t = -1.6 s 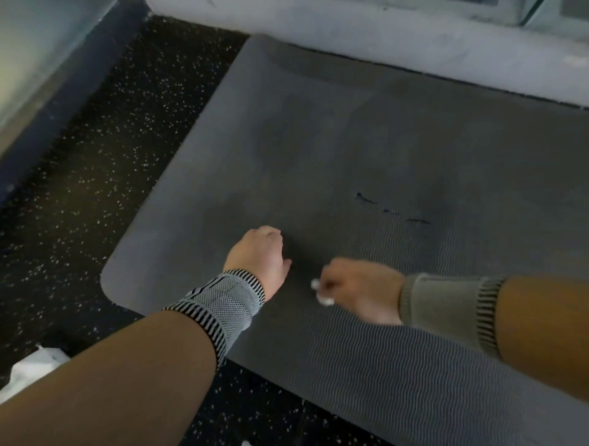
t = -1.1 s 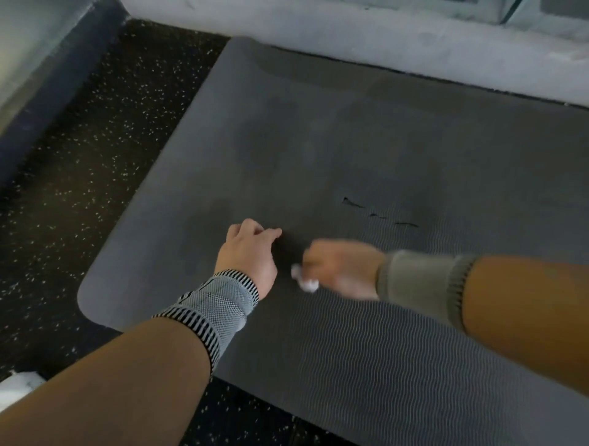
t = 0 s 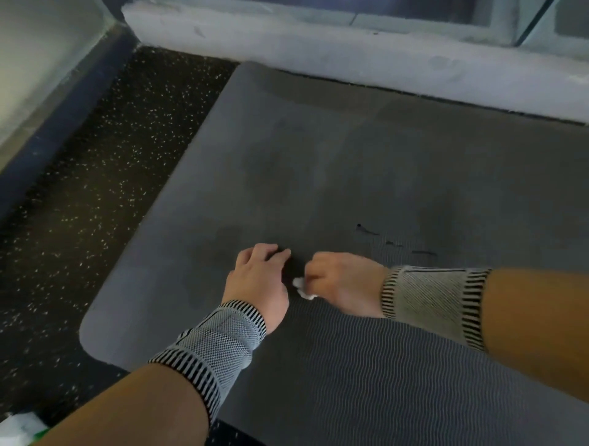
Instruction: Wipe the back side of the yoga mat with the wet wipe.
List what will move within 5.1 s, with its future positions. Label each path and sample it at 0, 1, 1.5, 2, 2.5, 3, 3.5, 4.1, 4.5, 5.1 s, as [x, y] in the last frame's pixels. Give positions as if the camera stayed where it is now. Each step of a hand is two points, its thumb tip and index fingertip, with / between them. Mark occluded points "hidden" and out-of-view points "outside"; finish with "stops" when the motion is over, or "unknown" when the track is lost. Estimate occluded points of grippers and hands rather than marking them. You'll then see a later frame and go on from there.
small crumpled white wet wipe: [303, 289] [345, 148] [325, 178] [358, 99] [351, 101] [376, 86] [376, 121] [357, 113] [341, 106] [333, 93]
left hand: [277, 275]/[285, 240] [320, 203]/[301, 170] [328, 194]/[298, 176] [341, 192]/[314, 141] stops
right hand: [319, 292]/[312, 296] [352, 147]/[349, 149] [337, 176]/[331, 183] [373, 100]/[365, 105] [361, 103]/[355, 108] [390, 86]/[388, 87] [387, 119]/[381, 123] [365, 115]/[358, 118] [350, 110]/[346, 115] [345, 96]/[339, 101]

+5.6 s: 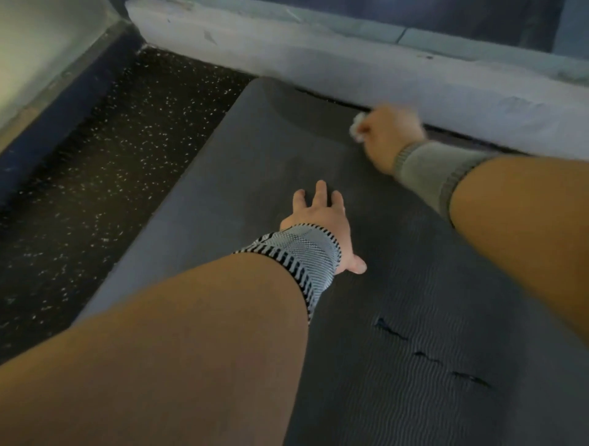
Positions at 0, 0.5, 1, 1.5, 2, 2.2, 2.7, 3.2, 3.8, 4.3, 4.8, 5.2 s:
small crumpled white wet wipe: [357, 127] [337, 148] [354, 137] [328, 194] [320, 194] [318, 181] [316, 237] [344, 213] [358, 245] [295, 281] [289, 275] [311, 245]
left hand: [361, 265]/[334, 190] [360, 264]/[334, 188] [360, 265]/[334, 188] [334, 310]/[291, 231] [333, 311]/[294, 228] [333, 311]/[295, 228] [333, 309]/[295, 226] [329, 310]/[290, 238] [300, 369]/[269, 284] stops
right hand: [365, 130]/[360, 136] [352, 145]/[341, 146] [364, 144]/[361, 139] [341, 199]/[337, 201] [338, 197]/[329, 200] [329, 191]/[322, 190] [334, 235]/[320, 238] [360, 222]/[353, 219] [377, 256]/[363, 251] [310, 298]/[297, 291] [310, 284]/[300, 284] [325, 258]/[314, 253]

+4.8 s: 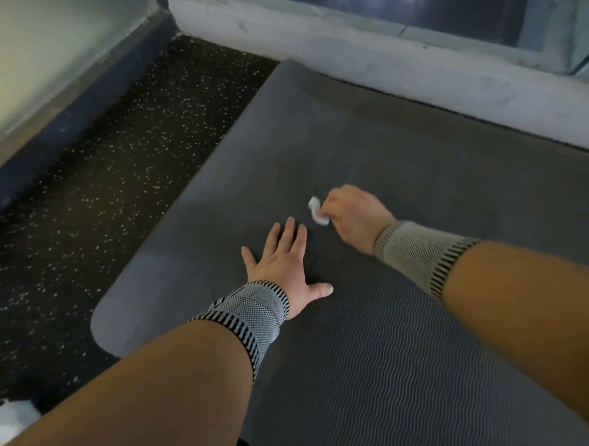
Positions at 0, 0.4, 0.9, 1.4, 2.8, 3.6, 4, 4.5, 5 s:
small crumpled white wet wipe: [318, 211] [335, 188] [327, 197] [283, 257] [348, 229] [319, 277] [295, 306] [338, 293] [295, 319]
left hand: [330, 283]/[300, 220] [330, 282]/[300, 220] [295, 287]/[264, 234] [296, 306]/[267, 235] [293, 314]/[263, 240] [309, 292]/[309, 278] [289, 292]/[283, 293] [356, 271]/[351, 279] [234, 310]/[241, 277]
right hand: [335, 216]/[326, 219] [347, 198]/[336, 196] [337, 204]/[331, 205] [299, 264]/[285, 264] [357, 231]/[350, 229] [326, 279]/[317, 277] [295, 296]/[306, 297] [333, 277]/[347, 256] [301, 312]/[310, 316]

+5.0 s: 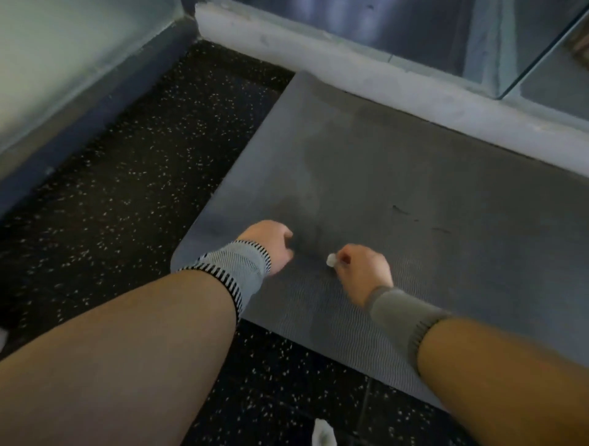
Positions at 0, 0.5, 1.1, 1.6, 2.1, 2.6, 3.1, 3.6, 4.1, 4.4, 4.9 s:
small crumpled white wet wipe: [332, 260] [307, 294] [326, 205] [301, 254] [294, 286] [325, 235] [277, 322] [301, 301] [314, 314] [329, 339] [308, 318]
left hand: [291, 251]/[289, 231] [283, 288]/[293, 248] [287, 288]/[297, 247] [287, 288]/[289, 243] [286, 289]/[287, 245] [279, 296]/[278, 257] [271, 309]/[274, 261] [280, 320]/[280, 277] [280, 321]/[281, 275] [276, 322]/[280, 276] [269, 316]/[275, 276]
right hand: [338, 253]/[343, 258] [313, 294]/[309, 293] [334, 202]/[334, 204] [308, 253]/[307, 255] [304, 278]/[301, 277] [336, 234]/[335, 234] [284, 320]/[280, 318] [309, 295]/[307, 295] [323, 313]/[322, 313] [338, 342]/[338, 340] [315, 312]/[312, 310]

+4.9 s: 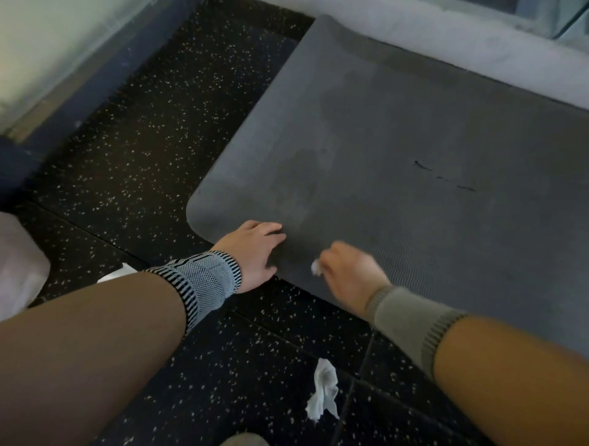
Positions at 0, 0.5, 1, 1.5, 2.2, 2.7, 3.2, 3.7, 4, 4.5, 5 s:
small crumpled white wet wipe: [317, 268] [303, 227] [269, 266] [300, 207] [279, 221] [282, 207] [243, 253] [264, 209] [247, 230] [258, 199] [228, 229]
left hand: [279, 265]/[286, 228] [261, 258]/[263, 221] [262, 260]/[264, 223] [254, 249]/[264, 222] [245, 244]/[262, 219] [236, 239]/[252, 213] [239, 238]/[252, 211] [218, 239]/[237, 209] [218, 222]/[224, 200] [217, 222]/[207, 198] [202, 212]/[207, 199]
right hand: [323, 262]/[321, 261] [312, 225]/[311, 225] [279, 265]/[275, 263] [308, 205]/[308, 205] [290, 218]/[289, 218] [290, 206]/[293, 209] [254, 257]/[256, 255] [270, 204]/[275, 205] [254, 224]/[254, 222] [266, 195]/[269, 197] [234, 229]/[236, 230]

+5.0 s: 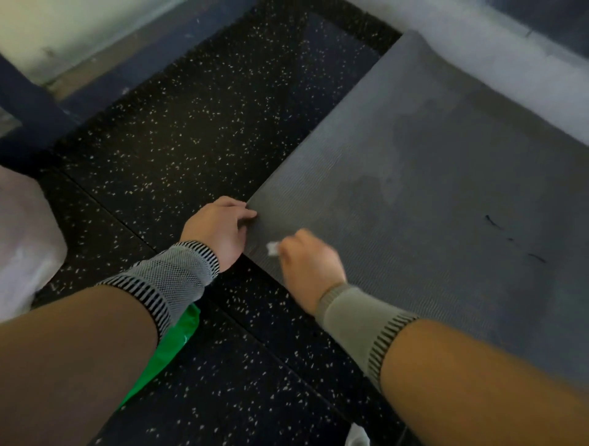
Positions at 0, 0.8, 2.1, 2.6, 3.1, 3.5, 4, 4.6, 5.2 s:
small crumpled white wet wipe: [273, 248] [251, 257] [264, 187] [276, 175] [278, 174] [273, 176] [272, 182] [311, 144] [291, 201]
left hand: [245, 221]/[252, 207] [238, 223]/[240, 202] [218, 217]/[224, 181] [258, 219]/[262, 195] [260, 215]/[266, 201] [270, 230]/[268, 216] [262, 197]/[260, 195] [273, 206]/[270, 168] [279, 213]/[280, 175]
right hand: [280, 251]/[281, 251] [258, 258]/[258, 255] [273, 186]/[275, 187] [282, 169]/[283, 174] [282, 178]/[279, 179] [280, 176]/[279, 174] [273, 181]/[275, 186] [324, 144]/[322, 147] [297, 202]/[295, 198]

